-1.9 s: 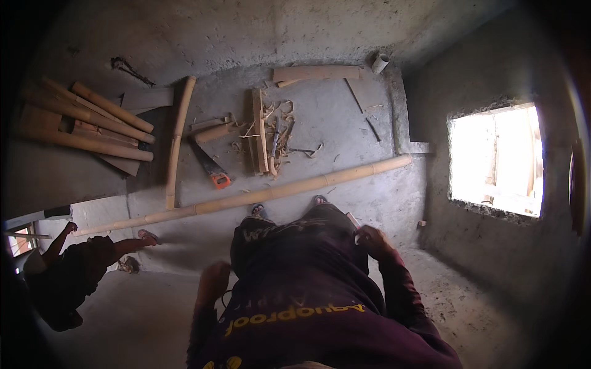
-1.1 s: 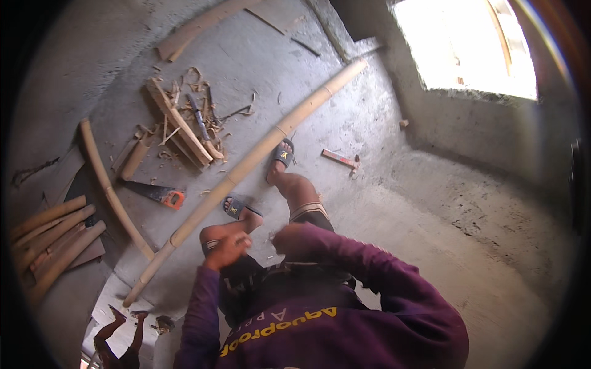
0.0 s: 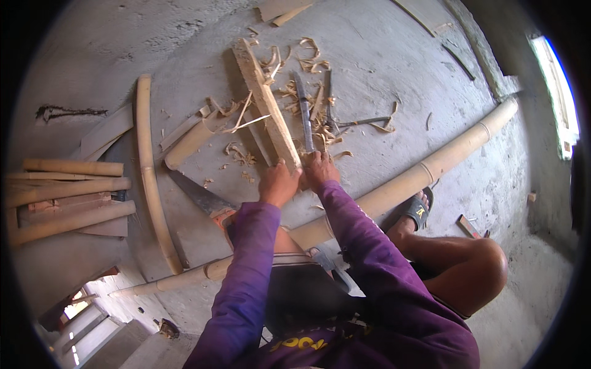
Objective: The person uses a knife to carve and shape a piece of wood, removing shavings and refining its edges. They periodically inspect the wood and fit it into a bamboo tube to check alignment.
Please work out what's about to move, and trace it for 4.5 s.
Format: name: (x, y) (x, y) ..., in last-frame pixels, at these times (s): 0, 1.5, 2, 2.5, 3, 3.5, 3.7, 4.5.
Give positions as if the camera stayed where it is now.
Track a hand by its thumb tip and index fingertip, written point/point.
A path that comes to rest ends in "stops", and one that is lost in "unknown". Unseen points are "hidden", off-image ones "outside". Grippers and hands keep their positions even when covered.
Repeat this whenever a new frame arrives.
tapered wooden piece: (268, 103) (206, 110) (199, 104) (197, 110) (199, 111) (200, 116) (196, 119) (199, 127)
long knife with wooden handle: (306, 120) (245, 126) (248, 118) (201, 104) (214, 108) (200, 122) (243, 113) (264, 127)
left hand: (299, 170)/(284, 164) (128, 123)/(106, 108) (110, 98)/(98, 97) (110, 114)/(93, 100) (107, 119)/(100, 106) (110, 128)/(95, 114) (106, 138)/(95, 122) (110, 158)/(91, 138)
right hand: (304, 170)/(317, 157) (285, 190)/(303, 181) (279, 178)/(294, 167) (252, 175)/(268, 158) (258, 176)/(273, 162) (258, 181)/(272, 167) (267, 166)/(283, 157) (278, 164)/(293, 156)

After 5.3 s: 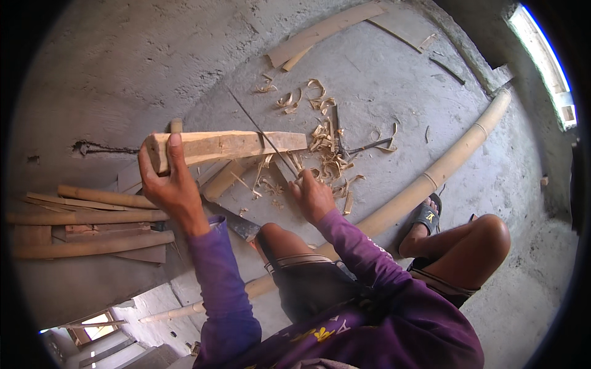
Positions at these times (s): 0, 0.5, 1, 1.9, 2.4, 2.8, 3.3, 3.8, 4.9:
tapered wooden piece: (229, 145) (232, 147) (233, 153) (258, 182) (288, 228) (326, 191) (320, 156) (313, 141) (294, 264)
long knife with wooden handle: (270, 143) (267, 147) (285, 157) (395, 83) (375, 117) stops
thick bamboo pole: (408, 197) (408, 197) (408, 197) (408, 197) (408, 197) (408, 197) (328, 245) (336, 186) (273, 261)
left hand: (174, 137)/(154, 136) (149, 154)/(161, 146) (157, 160)/(160, 159) (163, 257)/(177, 229) (235, 256)/(247, 237) (315, 247)/(288, 237) (331, 258)/(314, 239) (340, 196)/(322, 171) (246, 298)/(253, 291)
right hand: (293, 184)/(305, 179) (278, 195)/(288, 187) (296, 191)/(308, 185) (415, 102)/(414, 96) (362, 217)/(335, 188) (376, 185)/(366, 172) (377, 162)/(368, 148) (385, 162)/(379, 137) (335, 255)/(315, 239)

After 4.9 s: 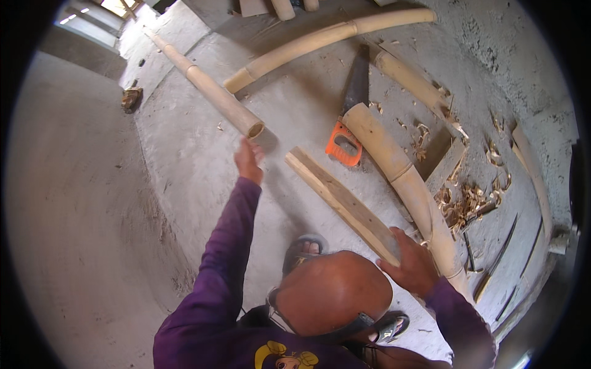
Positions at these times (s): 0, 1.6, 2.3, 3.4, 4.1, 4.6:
tapered wooden piece: (344, 203) (336, 222) (307, 207) (325, 217) (320, 225) (319, 218)
long tapering bamboo pole: (208, 88) (220, 95) (217, 103) (230, 115) (227, 123) (228, 123)
long thin wood sliver: hidden hidden hidden hidden (274, 209) (292, 210)
left hand: (241, 133)/(251, 139) (242, 123)/(260, 121) (229, 139)/(252, 125) (254, 143)/(272, 145) (238, 164)/(271, 154) (257, 166)/(281, 163)
right hand: (382, 262)/(394, 227) (360, 274)/(373, 232) (341, 265)/(351, 225) (352, 276)/(372, 229) (317, 237)/(321, 221) (331, 250)/(342, 216)

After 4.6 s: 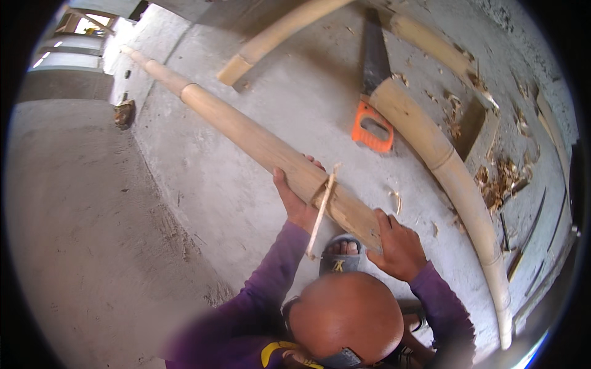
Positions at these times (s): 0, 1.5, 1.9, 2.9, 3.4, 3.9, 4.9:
tapered wooden piece: (355, 217) (353, 208) (361, 192) (383, 205) (377, 199) (375, 194) (362, 192)
long tapering bamboo pole: (231, 125) (258, 124) (258, 124) (258, 124) (258, 124) (222, 108) (252, 120)
long thin wood sliver: (322, 210) (313, 176) (299, 173) (267, 167) stops
left hand: (275, 168)/(302, 159) (326, 199)/(321, 214) (290, 160)/(273, 151) (346, 157)/(342, 158) (335, 139)/(337, 144) (317, 174)/(298, 160) (310, 150)/(309, 157)
right hand: (371, 251)/(379, 212) (370, 226)/(373, 201) (381, 210)/(384, 188) (389, 227)/(405, 204) (392, 225)/(407, 204) (392, 230)/(408, 202) (372, 216)/(388, 186)

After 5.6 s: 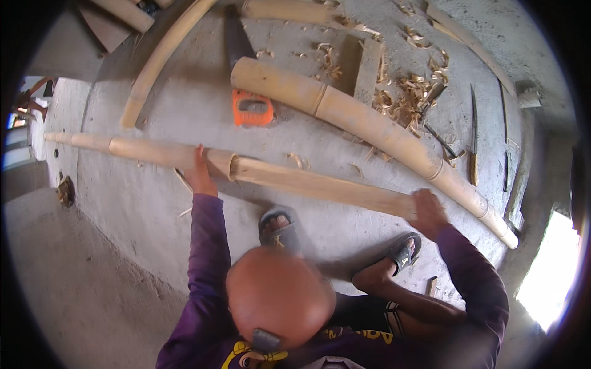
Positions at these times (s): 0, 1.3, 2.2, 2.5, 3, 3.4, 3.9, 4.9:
tapered wooden piece: (325, 188) (164, 195) (258, 187) (337, 180) (337, 161) (386, 164) (524, 136) (553, 120)
long knife with wooden handle: (475, 137) (475, 137) (475, 137) (473, 129) (488, 121) (475, 128) (517, 158) (517, 163)
long tapering bamboo pole: (148, 151) (107, 143) stops
left hand: (198, 144)/(198, 148) (53, 260)/(63, 175) unknown
right hand: (409, 217)/(413, 198) (336, 145)/(331, 133) (427, 163)/(441, 142) (462, 151)/(471, 151) (477, 149)/(479, 145) (466, 155)/(466, 152) (499, 175)/(494, 175) (486, 192)/(488, 191)

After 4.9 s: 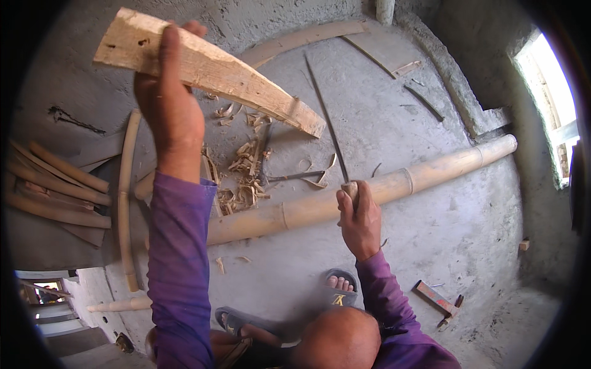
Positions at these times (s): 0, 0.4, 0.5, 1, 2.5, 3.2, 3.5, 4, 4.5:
tapered wooden piece: (217, 74) (207, 95) (206, 103) (199, 115) (91, 195) (87, 172) stops
long knife with wooden handle: (331, 129) (302, 119) (298, 116) (282, 100) (170, 181) (166, 182) (155, 178) (170, 177) (170, 177)
left hand: (173, 35)/(177, 27) (153, 60)/(157, 52) (149, 72)/(154, 61) (150, 95)/(153, 77) (43, 155)/(50, 146) (55, 136)/(62, 133) (60, 129)/(67, 128) (56, 137)/(62, 132) (56, 131)/(64, 128)
right hand: (340, 193)/(350, 185) (315, 176)/(326, 168) (314, 177)/(327, 170) (317, 177)/(327, 172) (194, 197)/(208, 193) (184, 200)/(194, 198) (178, 194)/(190, 205) (185, 198)/(200, 198) (185, 209)/(195, 211)

